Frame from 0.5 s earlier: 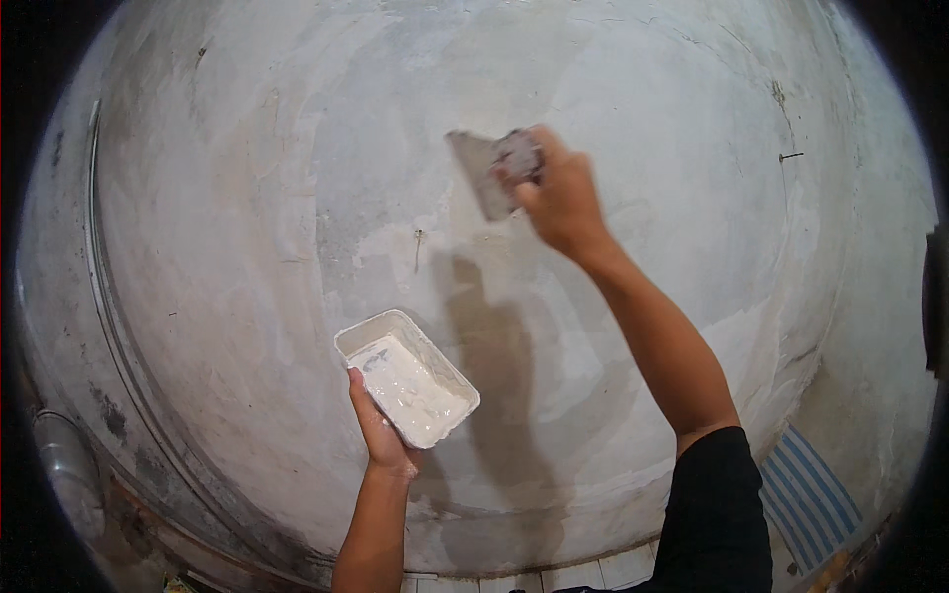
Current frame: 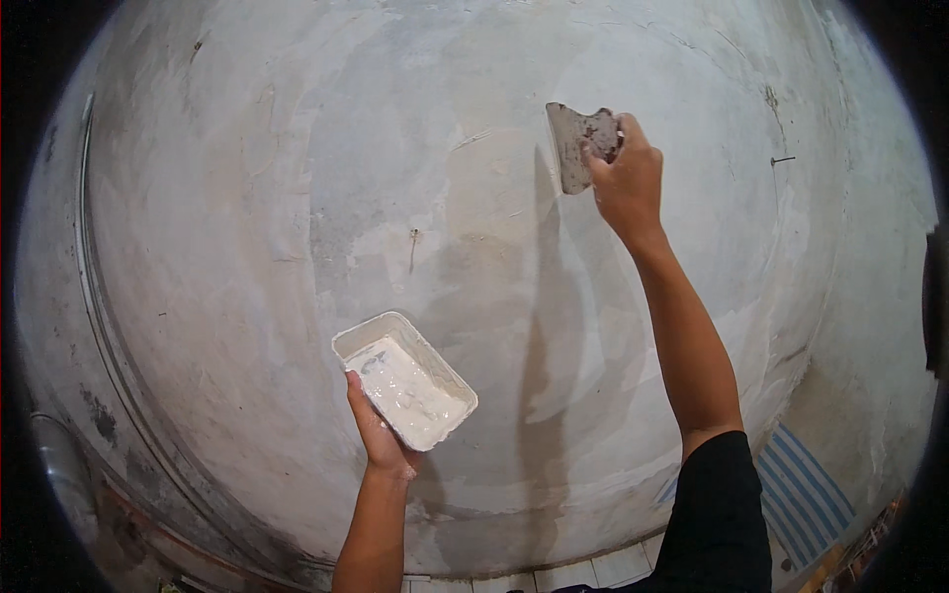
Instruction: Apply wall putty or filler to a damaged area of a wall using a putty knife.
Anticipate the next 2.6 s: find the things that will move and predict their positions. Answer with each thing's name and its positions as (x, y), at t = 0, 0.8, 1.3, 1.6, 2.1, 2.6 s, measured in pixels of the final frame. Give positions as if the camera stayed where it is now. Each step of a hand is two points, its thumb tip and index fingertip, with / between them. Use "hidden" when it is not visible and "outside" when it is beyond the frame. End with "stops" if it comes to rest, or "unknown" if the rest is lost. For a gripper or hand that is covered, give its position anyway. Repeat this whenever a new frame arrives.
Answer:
wide gray putty knife: (580, 142) (588, 160) (477, 203) (571, 85) (483, 242) (593, 115)
right hand: (579, 148)/(597, 133) (584, 169)/(601, 153) (479, 215)/(488, 195) (570, 88)/(587, 70) (500, 245)/(502, 223) (589, 121)/(606, 101)

